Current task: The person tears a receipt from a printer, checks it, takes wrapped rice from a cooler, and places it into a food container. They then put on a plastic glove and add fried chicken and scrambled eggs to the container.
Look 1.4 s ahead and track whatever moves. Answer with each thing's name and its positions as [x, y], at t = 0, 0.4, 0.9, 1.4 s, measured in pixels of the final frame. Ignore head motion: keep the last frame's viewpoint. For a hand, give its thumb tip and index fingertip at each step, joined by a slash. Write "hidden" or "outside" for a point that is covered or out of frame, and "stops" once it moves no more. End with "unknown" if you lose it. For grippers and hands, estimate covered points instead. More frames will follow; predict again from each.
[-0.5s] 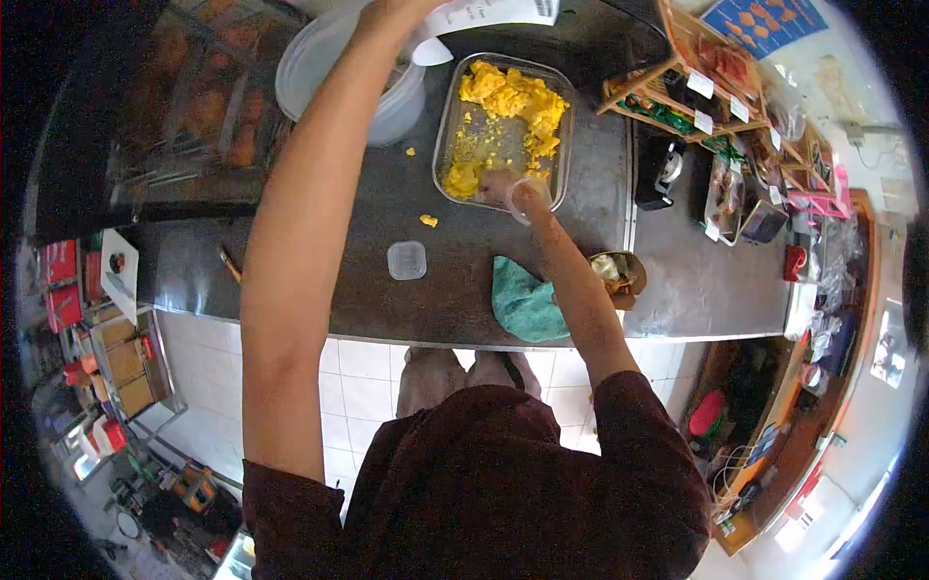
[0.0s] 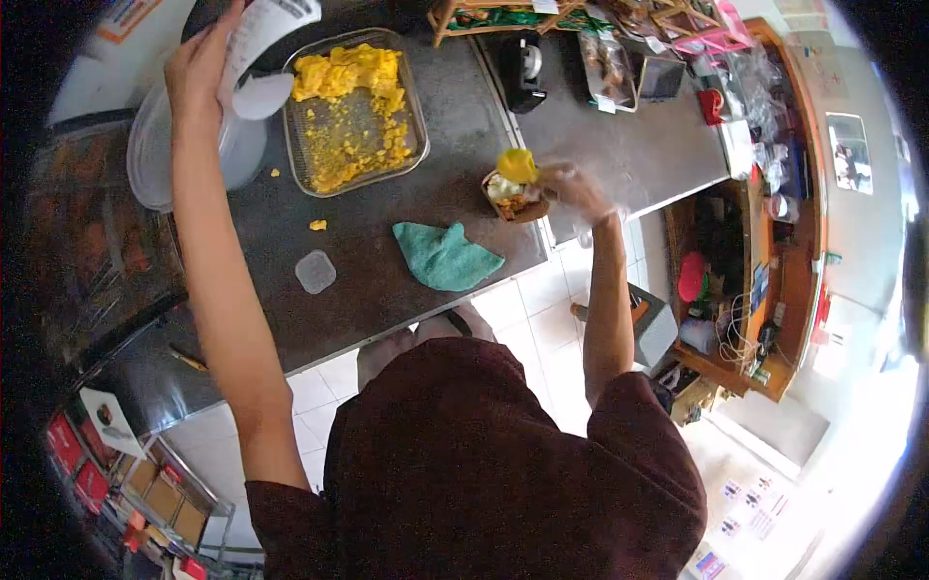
white paper receipt: [264, 32] [287, 85] [284, 134] [259, 122]
yellow-green serving spoon: [520, 168] [531, 197] [365, 151] [277, 135]
black mesh food cover: [356, 12] [278, 20] [354, 54] [345, 19]
portion of scrambled egg: [514, 164] [507, 196] stops
left hand: [236, 9]/[236, 22] [261, 56]/[261, 59] [258, 99]/[273, 110] [228, 41]/[240, 54]
right hand: [534, 191]/[532, 183] [531, 226]/[535, 218] [409, 164]/[414, 158] [314, 232]/[313, 228]

